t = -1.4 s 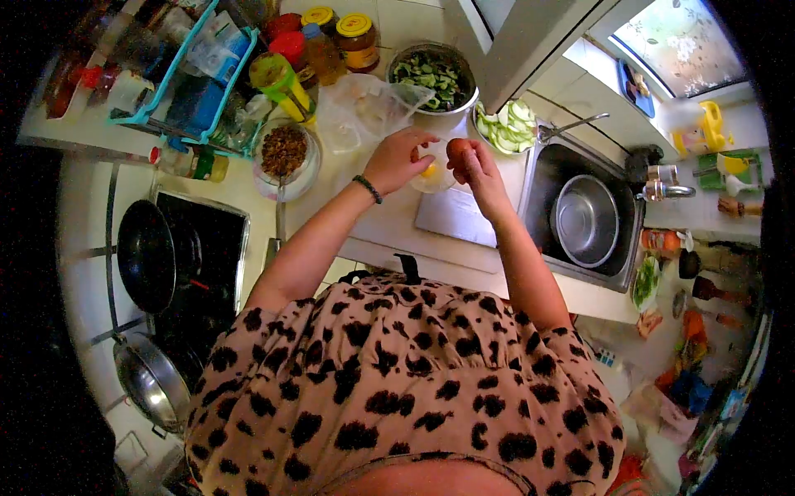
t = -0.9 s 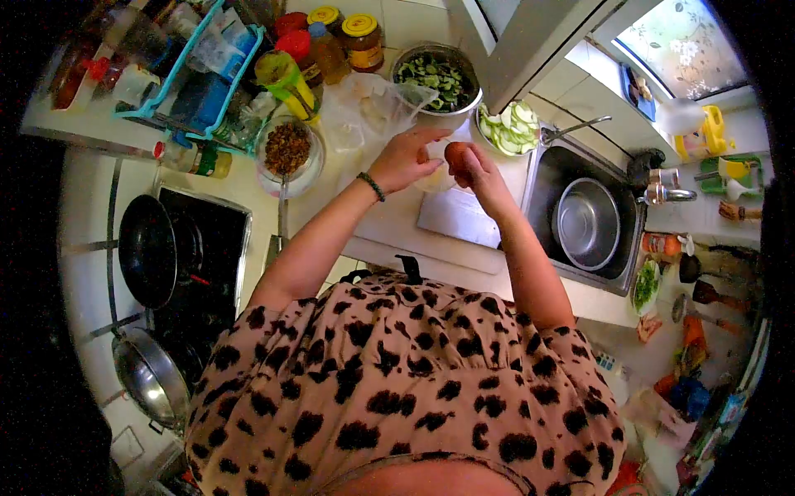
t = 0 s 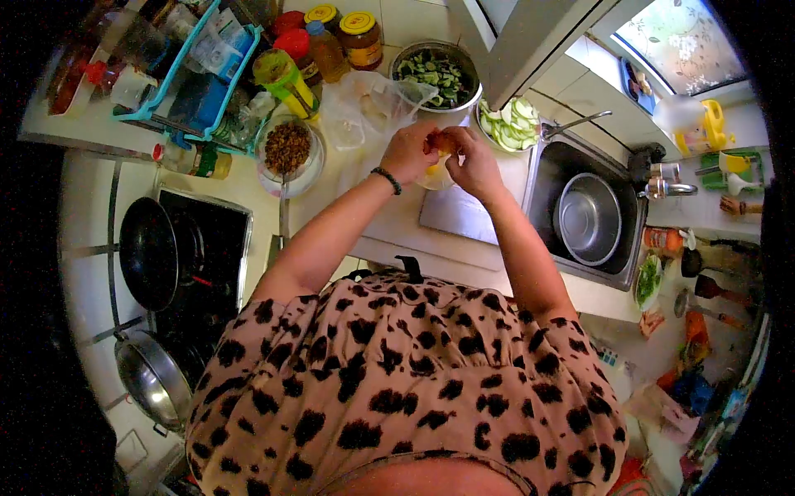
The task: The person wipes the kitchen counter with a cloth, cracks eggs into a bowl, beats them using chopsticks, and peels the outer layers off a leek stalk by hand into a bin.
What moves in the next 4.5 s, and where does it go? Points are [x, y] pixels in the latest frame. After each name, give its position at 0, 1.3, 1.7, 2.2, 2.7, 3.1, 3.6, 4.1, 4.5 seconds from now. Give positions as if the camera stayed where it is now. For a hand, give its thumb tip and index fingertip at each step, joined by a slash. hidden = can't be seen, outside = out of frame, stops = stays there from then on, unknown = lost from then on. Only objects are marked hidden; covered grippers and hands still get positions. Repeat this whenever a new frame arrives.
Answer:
brown egg: [440, 144] [406, 193] [375, 195] [352, 192] [342, 170] [339, 156] [343, 146] hidden hidden
brown egg: hidden hidden hidden hidden hidden hidden [412, 116] [471, 169] [457, 154]
left hand: [439, 152]/[437, 137] [408, 171]/[419, 173] [341, 153]/[376, 153] [340, 169]/[354, 171] [336, 153]/[336, 147] [328, 138]/[331, 134] [340, 126]/[337, 113] [405, 177]/[405, 173] [429, 164]/[434, 139]
right hand: [453, 154]/[447, 132] [420, 180]/[425, 153] [372, 195]/[365, 164] [372, 121]/[369, 116] [352, 128]/[347, 122] [360, 113]/[358, 91] [427, 108]/[414, 102] [473, 185]/[475, 159] [461, 166]/[465, 144]

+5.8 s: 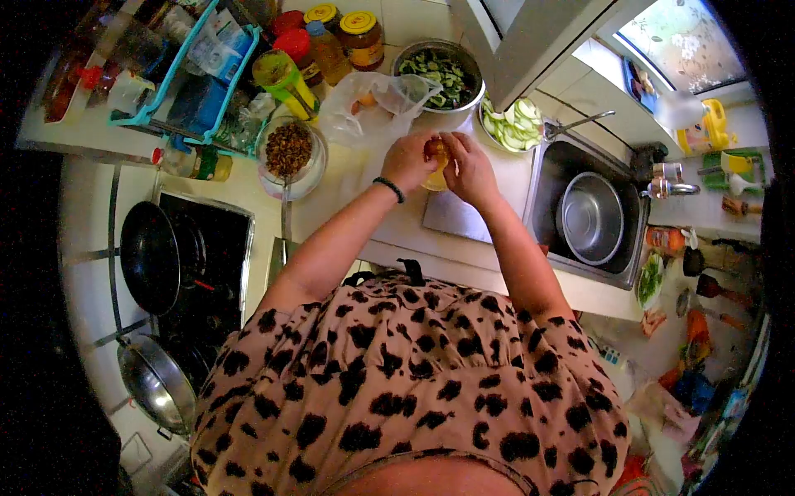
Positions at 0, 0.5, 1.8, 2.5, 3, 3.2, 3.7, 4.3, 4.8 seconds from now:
brown egg: [436, 149] hidden hidden [299, 443] hidden hidden hidden hidden hidden
left hand: [438, 158]/[434, 141] [427, 141]/[429, 134] [307, 219]/[328, 223] [302, 458]/[305, 444] [302, 408]/[308, 408] [300, 373]/[304, 375] [574, 255]/[567, 241] [618, 179]/[621, 188] [608, 173]/[615, 183]
right hand: [454, 162]/[445, 135] [469, 156]/[461, 130] [336, 263]/[316, 241] [309, 421]/[287, 411] [347, 401]/[352, 397] [387, 391]/[399, 391] [616, 233]/[611, 238] [635, 191]/[627, 186] [629, 192]/[622, 186]

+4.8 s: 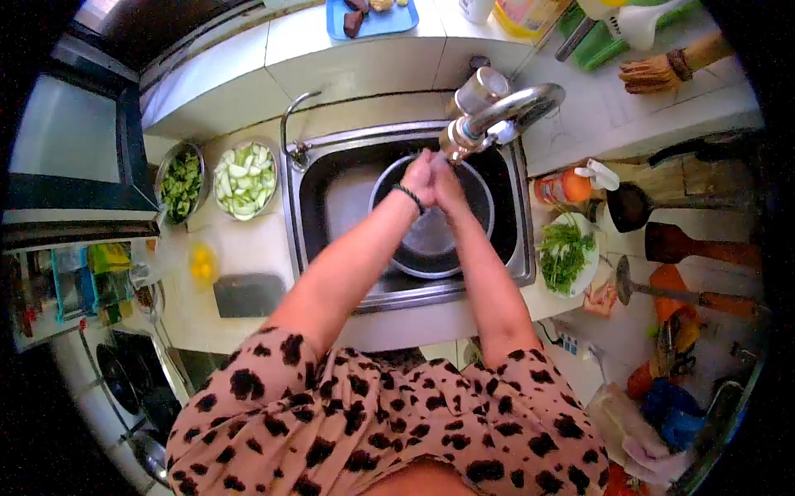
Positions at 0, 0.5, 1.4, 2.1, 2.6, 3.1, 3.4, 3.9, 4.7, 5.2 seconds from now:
small glass bowl: [202, 263] [202, 263] [202, 263] [202, 263] [202, 263] [202, 263] [202, 263] [202, 263] [204, 265] [197, 284]
pair of dark wooden chopsticks: hidden hidden hidden hidden hidden hidden [303, 358] [206, 346] [197, 290] [195, 298]
left hand: [424, 146]/[440, 153] [432, 147]/[438, 149] [403, 217]/[426, 229] [416, 244]/[415, 213] [382, 268]/[384, 237] [361, 335]/[366, 309] [353, 379]/[357, 344] [211, 335]/[225, 338] [203, 276]/[201, 256] [194, 292]/[191, 275]
right hand: [444, 161]/[438, 156] [438, 175]/[440, 154] [415, 197]/[411, 202] [476, 219]/[450, 200] [758, 292]/[762, 284] unknown

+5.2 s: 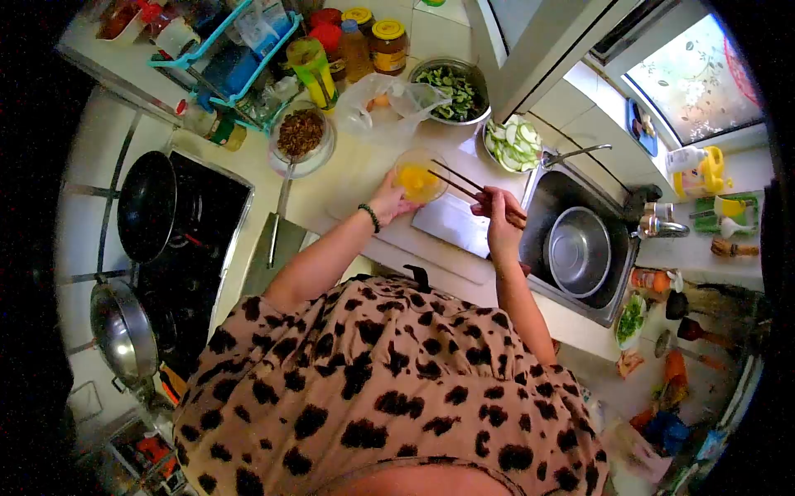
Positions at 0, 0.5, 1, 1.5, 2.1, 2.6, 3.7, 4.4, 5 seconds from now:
small glass bowl: [421, 177] [398, 187] [399, 185] [400, 186] [399, 184] hidden [398, 185] hidden hidden
pair of dark wooden chopsticks: [478, 193] [446, 211] [444, 216] [453, 208] [446, 217] [449, 211] [449, 209] [451, 203] [451, 199]
left hand: [411, 182]/[406, 164] [391, 198]/[385, 180] [398, 216]/[375, 166] stops
right hand: [489, 194]/[478, 194] [462, 204]/[451, 204] [467, 205]/[456, 204] [460, 208]/[451, 207] [459, 205]/[450, 205] [463, 202]/[453, 202] [461, 202]/[449, 202] [461, 202]/[449, 203] [466, 197]/[454, 197]

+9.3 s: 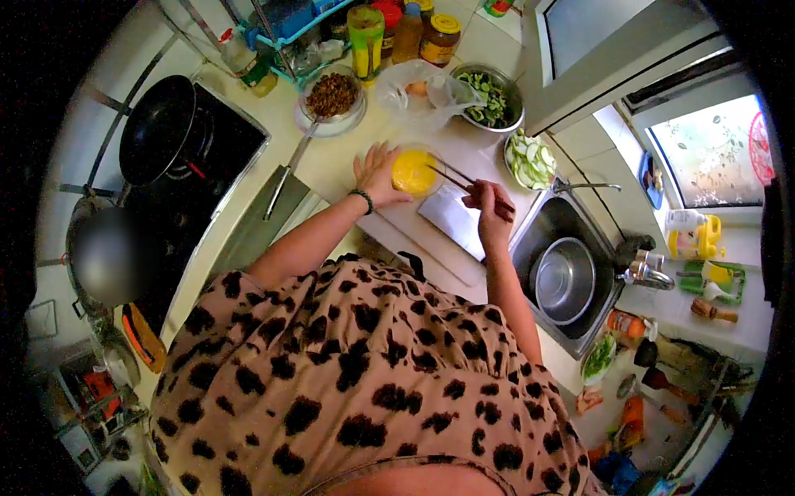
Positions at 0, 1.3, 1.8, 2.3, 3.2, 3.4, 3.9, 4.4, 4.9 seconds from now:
pair of dark wooden chopsticks: [471, 186] [458, 195] [464, 197] [463, 194] [459, 202] [458, 201] [468, 191] [458, 202] [475, 209]
right hand: [476, 189]/[466, 189] [469, 190]/[458, 191] [476, 192]/[465, 191] [471, 193]/[460, 193] [474, 192]/[465, 194] [473, 191]/[464, 192] [476, 191]/[467, 190] [472, 194]/[463, 195] [488, 206]/[478, 203]

